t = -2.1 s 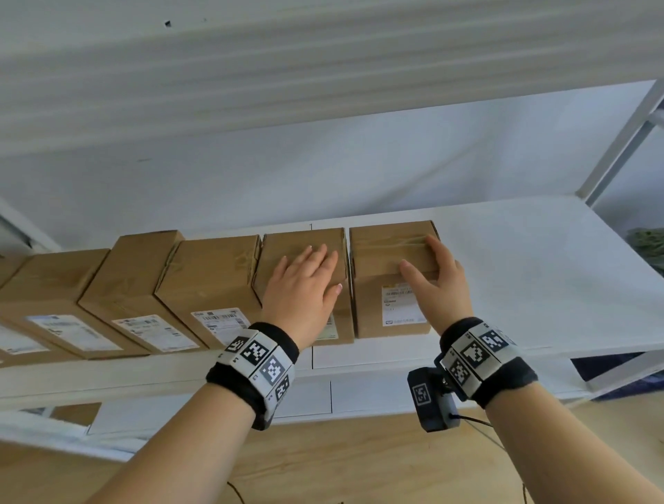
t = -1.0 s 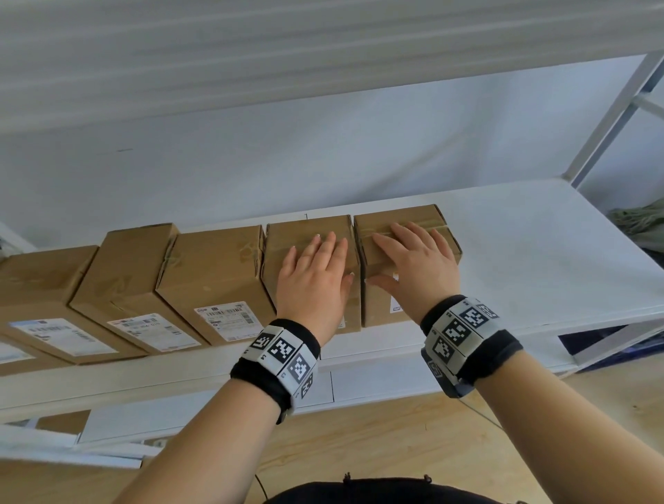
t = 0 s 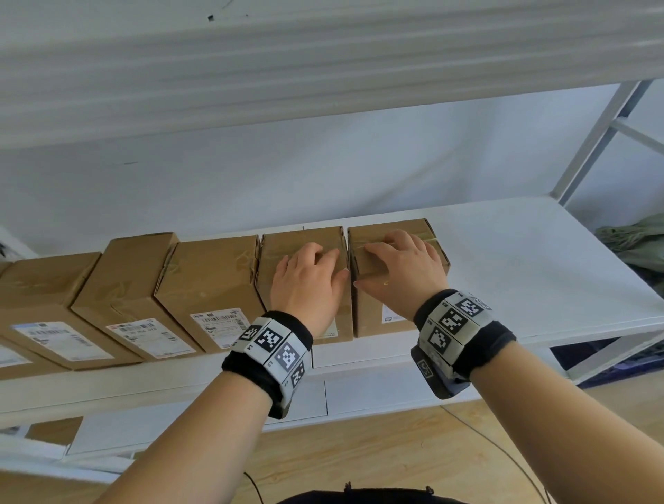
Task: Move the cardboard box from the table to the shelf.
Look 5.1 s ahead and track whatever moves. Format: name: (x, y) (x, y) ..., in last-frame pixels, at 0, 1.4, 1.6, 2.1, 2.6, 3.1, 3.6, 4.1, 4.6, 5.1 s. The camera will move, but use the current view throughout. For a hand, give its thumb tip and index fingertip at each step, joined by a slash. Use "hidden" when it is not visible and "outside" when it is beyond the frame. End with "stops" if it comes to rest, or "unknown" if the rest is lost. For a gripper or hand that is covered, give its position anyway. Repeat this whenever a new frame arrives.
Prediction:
left hand: (342, 268)/(334, 248) (170, 362)/(203, 317) (3, 444)/(60, 382) outside outside outside outside outside outside outside
right hand: (353, 275)/(364, 243) (258, 359)/(254, 343) (120, 428)/(126, 407) outside outside outside outside outside outside outside

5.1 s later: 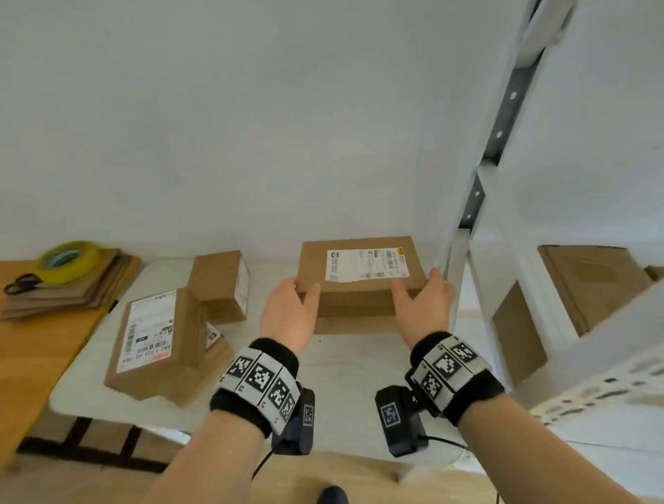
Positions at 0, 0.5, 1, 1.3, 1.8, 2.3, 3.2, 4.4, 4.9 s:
large cardboard box with yellow-corner label: (360, 279) (360, 315) outside outside hidden hidden outside outside outside
left hand: (316, 281)/(307, 281) (286, 379)/(257, 348) outside unknown
right hand: (394, 278)/(431, 266) (456, 381)/(493, 343) unknown

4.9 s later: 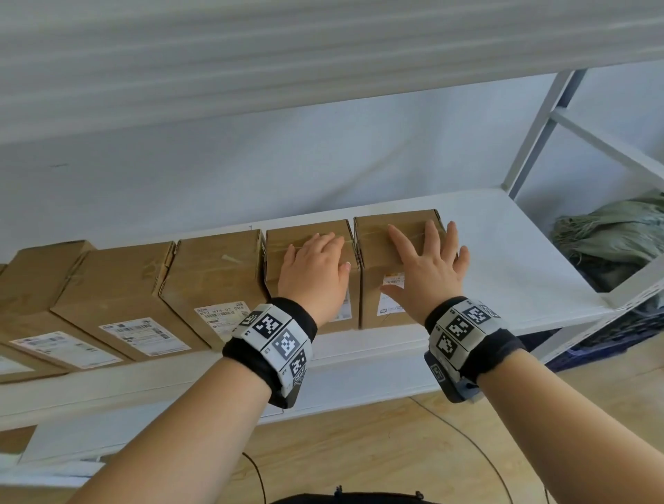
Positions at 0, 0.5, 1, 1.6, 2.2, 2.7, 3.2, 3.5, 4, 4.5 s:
left hand: (345, 258)/(342, 231) (346, 256)/(345, 232) (331, 261)/(329, 234) outside/(33, 371) outside outside outside outside outside outside
right hand: (381, 280)/(391, 223) (384, 278)/(391, 229) (368, 275)/(375, 229) (112, 363)/(102, 360) outside outside outside outside outside outside

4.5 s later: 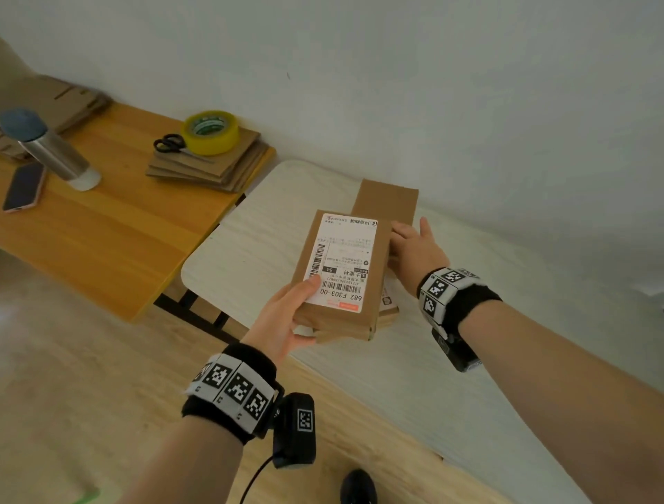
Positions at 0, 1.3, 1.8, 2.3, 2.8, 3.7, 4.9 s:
cardboard box with pink-striped label: (343, 272) (554, 384) hidden hidden hidden hidden hidden
left hand: (323, 281)/(325, 280) (560, 462)/(499, 370) unknown
right hand: (385, 259)/(373, 238) outside/(642, 354) unknown

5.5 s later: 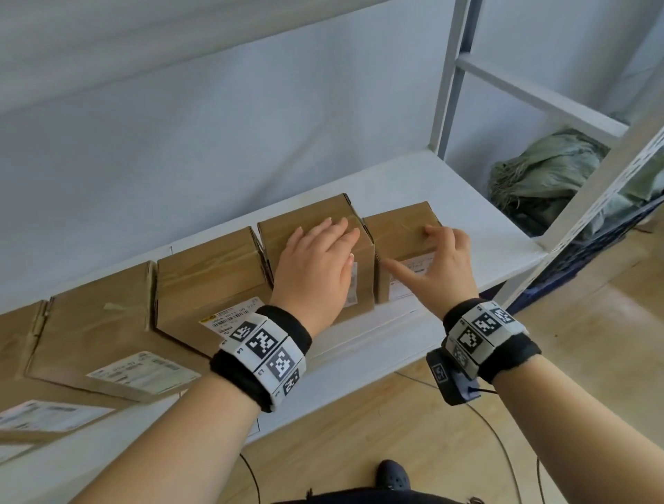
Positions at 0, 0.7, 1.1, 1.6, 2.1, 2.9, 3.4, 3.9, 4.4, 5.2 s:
left hand: (345, 250)/(354, 227) (344, 253)/(354, 230) (346, 250)/(353, 227) (281, 256)/(293, 233) outside outside outside outside outside outside
right hand: (385, 261)/(422, 229) (412, 223)/(424, 200) (413, 219)/(433, 194) (341, 234)/(326, 232) (3, 465)/outside outside outside outside outside outside

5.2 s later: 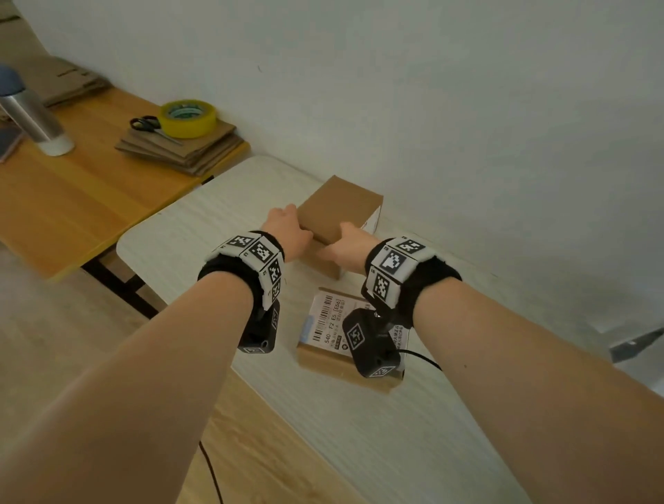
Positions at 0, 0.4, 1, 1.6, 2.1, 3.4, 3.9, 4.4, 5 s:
small cardboard box with blue-striped label: (339, 218) (334, 219) (423, 393) hidden hidden hidden hidden hidden hidden
left hand: (307, 233)/(295, 225) (310, 207)/(298, 214) (342, 435)/(348, 345) unknown
right hand: (314, 247)/(330, 238) (342, 210)/(362, 194) (544, 361)/(543, 303) unknown

